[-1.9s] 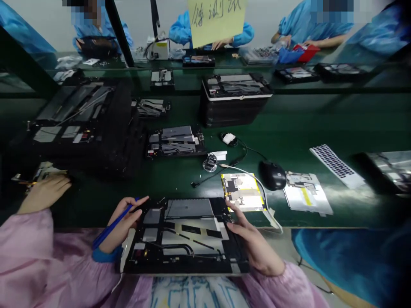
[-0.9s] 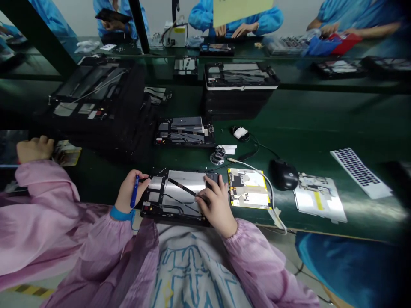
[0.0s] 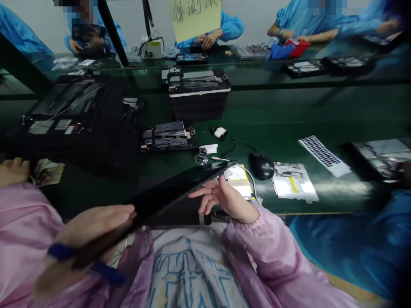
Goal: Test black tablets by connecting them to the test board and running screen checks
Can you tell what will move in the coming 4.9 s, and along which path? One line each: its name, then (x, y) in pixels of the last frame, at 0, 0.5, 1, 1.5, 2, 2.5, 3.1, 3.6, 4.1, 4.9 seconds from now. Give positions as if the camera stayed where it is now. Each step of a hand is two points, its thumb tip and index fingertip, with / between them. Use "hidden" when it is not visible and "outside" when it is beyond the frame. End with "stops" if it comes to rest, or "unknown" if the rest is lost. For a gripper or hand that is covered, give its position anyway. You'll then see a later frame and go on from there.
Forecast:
black tablet: (161, 204) (169, 200) (175, 197) (190, 201) stops
blue pen: hidden hidden (127, 199) (221, 195) (215, 192) (218, 185) (209, 188) (208, 187) (208, 188) (218, 190)

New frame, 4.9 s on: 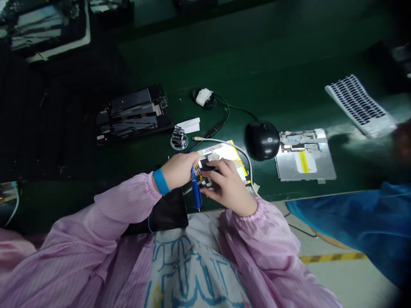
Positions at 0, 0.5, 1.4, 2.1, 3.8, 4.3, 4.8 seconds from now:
black tablet: (157, 210) (157, 210) (157, 210) (157, 210) (145, 204) (144, 204) (144, 207)
blue pen: (196, 188) (195, 187) (198, 199) (198, 196) (89, 212) (77, 218) (63, 225)
left hand: (194, 170)/(194, 168) (195, 168)/(194, 169) (212, 177)/(201, 177) (196, 173)/(196, 175) (93, 195)/(83, 200) unknown
right hand: (201, 188)/(199, 175) (200, 188)/(199, 174) (219, 175)/(214, 175) (210, 185)/(203, 174) (175, 208)/(177, 184) (159, 235)/(141, 212) (149, 238)/(129, 221)

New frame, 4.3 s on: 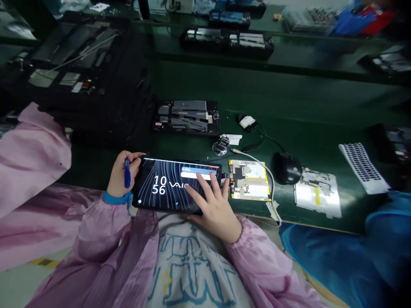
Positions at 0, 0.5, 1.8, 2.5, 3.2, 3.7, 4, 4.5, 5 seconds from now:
blue pen: (131, 174) (121, 175) (117, 173) (115, 174) (115, 173) stops
clear protective film: hidden hidden hidden (169, 181) (242, 203) (210, 206) (187, 196) (192, 200) (244, 171)
right hand: (189, 214)/(186, 187) (181, 214)/(174, 191) (151, 162)/(146, 156) (168, 174)/(166, 177) (274, 174)/(276, 174) (236, 205)/(237, 203) (185, 255)/(177, 215) (201, 246)/(188, 210) (289, 118)/(273, 123)

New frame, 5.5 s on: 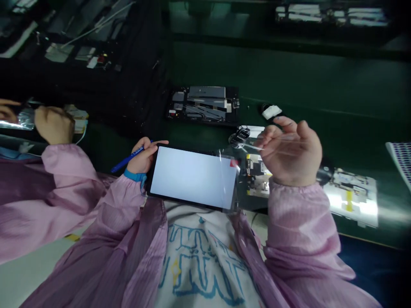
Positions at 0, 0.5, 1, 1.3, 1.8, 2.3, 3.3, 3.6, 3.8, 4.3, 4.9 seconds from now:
clear protective film: (247, 163) (240, 170) (233, 174) (222, 176) (204, 180) (193, 179) hidden hidden hidden hidden hidden
white USB cable: (292, 167) (292, 167) (292, 167) (292, 167) (292, 167) (292, 167) (292, 167) (292, 167) (292, 167) (292, 167) (300, 163)
right hand: (305, 121)/(284, 123) (323, 121)/(282, 133) (304, 138)/(271, 143) (272, 155)/(253, 153) (232, 181)/(225, 168) (207, 188)/(203, 178) (222, 202)/(223, 175) (208, 205)/(202, 190) (207, 206)/(200, 194) (197, 206)/(189, 195) (244, 153)/(238, 149)

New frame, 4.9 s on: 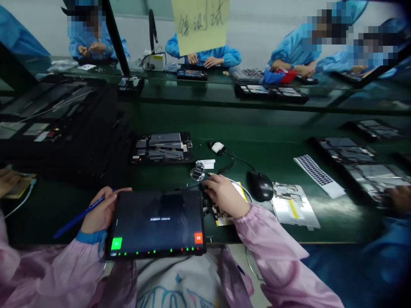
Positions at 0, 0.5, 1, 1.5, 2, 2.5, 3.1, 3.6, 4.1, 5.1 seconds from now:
black tablet: (157, 223) (158, 221) (157, 219) (157, 218) (158, 218) (159, 220) (163, 224) (161, 222) (161, 216) (167, 213)
blue pen: (80, 216) (82, 213) (89, 209) (94, 208) (96, 209) (89, 212) (86, 217) (87, 215) (88, 224) (100, 211)
white USB cable: (245, 192) (256, 189) (261, 198) (262, 198) (260, 198) (253, 200) (245, 203) (245, 205) (247, 200) hidden
left hand: (120, 192)/(108, 200) (124, 189)/(109, 196) (129, 188)/(111, 195) (132, 187)/(113, 194) (130, 194)/(117, 195) (126, 189)/(110, 196) (125, 193)/(110, 200) (125, 192)/(111, 199) (126, 193)/(107, 199) (136, 191)/(118, 196)
right hand: (206, 189)/(201, 185) (215, 173)/(215, 175) (218, 216)/(217, 218) (216, 214)/(214, 216) (215, 214)/(211, 215) (211, 217)/(207, 217) (207, 222)/(205, 224) (206, 221)/(204, 223) (208, 214)/(209, 218) (212, 209)/(218, 215)

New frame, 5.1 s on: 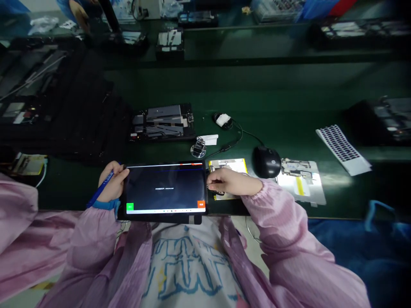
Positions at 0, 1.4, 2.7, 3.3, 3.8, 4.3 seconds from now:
black cable with plug: (226, 147) (226, 147) (228, 150) (234, 151) (232, 149) (223, 154)
right hand: (208, 186)/(213, 191) (219, 176)/(216, 175) (208, 187)/(203, 184) (205, 195)/(202, 191) (203, 193)/(201, 191) (202, 196)/(199, 195)

